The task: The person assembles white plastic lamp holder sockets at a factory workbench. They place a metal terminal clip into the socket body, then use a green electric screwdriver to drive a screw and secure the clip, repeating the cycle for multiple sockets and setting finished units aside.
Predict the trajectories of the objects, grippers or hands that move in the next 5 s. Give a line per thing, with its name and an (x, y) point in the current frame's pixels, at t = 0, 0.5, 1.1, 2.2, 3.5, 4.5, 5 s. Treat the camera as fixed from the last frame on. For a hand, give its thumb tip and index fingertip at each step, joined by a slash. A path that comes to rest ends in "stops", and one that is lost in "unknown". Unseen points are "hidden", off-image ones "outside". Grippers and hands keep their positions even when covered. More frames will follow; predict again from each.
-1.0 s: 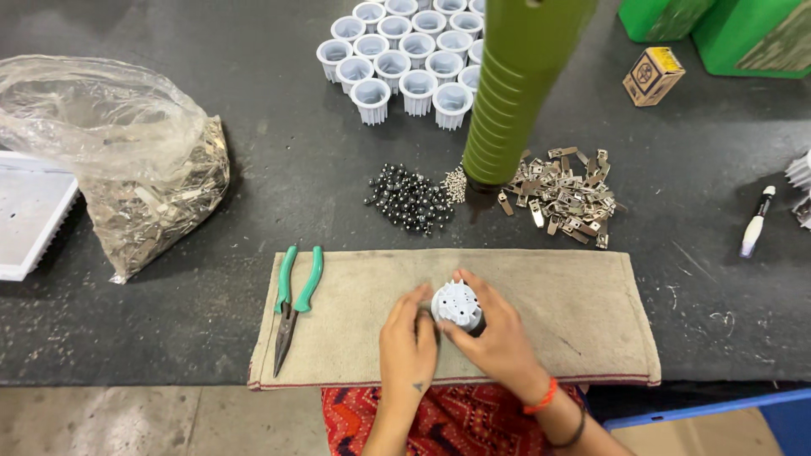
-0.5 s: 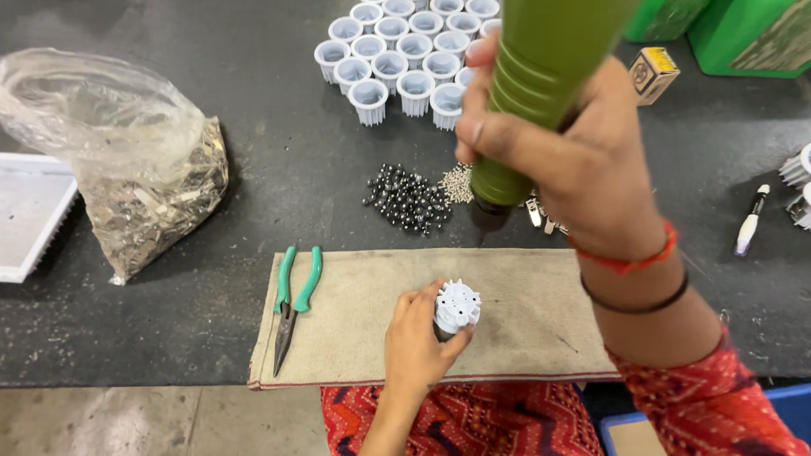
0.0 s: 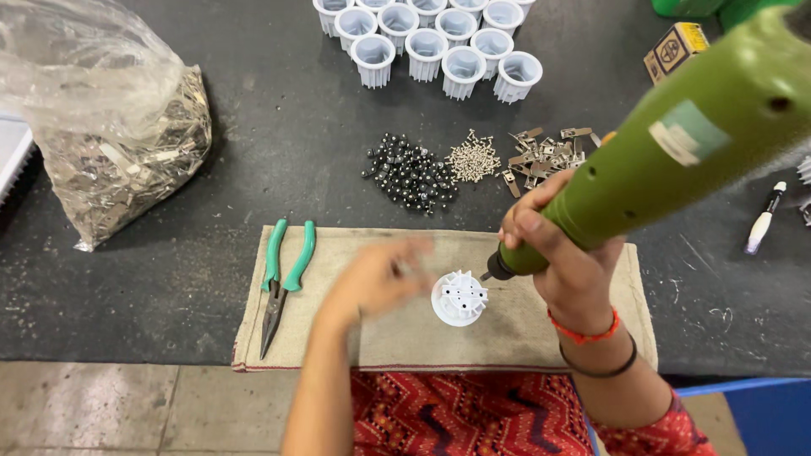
green electric screwdriver: (653, 155) (663, 215) (667, 223) (635, 154) (676, 142) (683, 135) (671, 151)
left hand: (427, 282)/(428, 241) (406, 212)/(402, 208) (409, 215)/(404, 201) (448, 279)/(452, 223) (361, 191)/(364, 178) (463, 283)/(458, 272) (459, 297)/(458, 285)
right hand: (527, 216)/(544, 193) (527, 253)/(544, 232) (512, 259)/(538, 234) (496, 242)/(518, 202) (609, 190)/(624, 160) (576, 210)/(593, 174) (556, 225)/(590, 150)

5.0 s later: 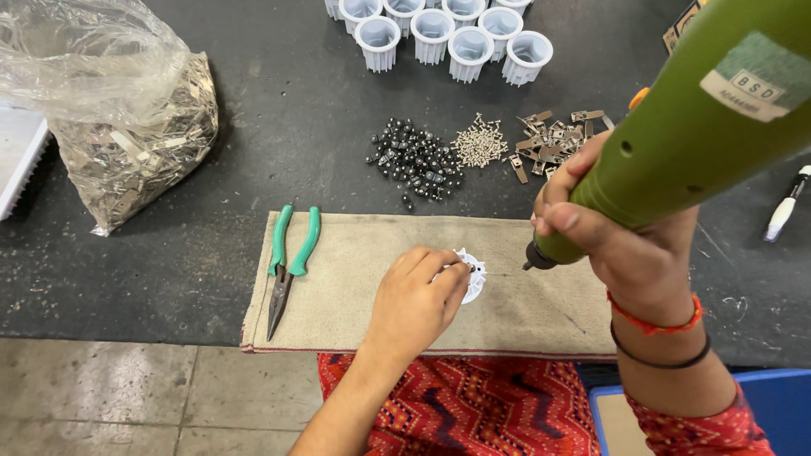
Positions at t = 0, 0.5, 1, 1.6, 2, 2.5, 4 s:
green electric screwdriver: (684, 133) (659, 140) (627, 151) (612, 163) (642, 155) (631, 175) (635, 117)
left hand: (463, 282)/(462, 270) (457, 283)/(464, 270) (458, 279)/(464, 269) (460, 285)/(464, 271) (467, 283)/(466, 268) (483, 303)/(458, 251) (488, 297)/(452, 249)
right hand: (558, 210)/(594, 131) (527, 213)/(559, 165) (504, 215)/(531, 188) (491, 224)/(517, 196) (516, 212)/(540, 180) (506, 227)/(532, 198) (552, 171)/(564, 141)

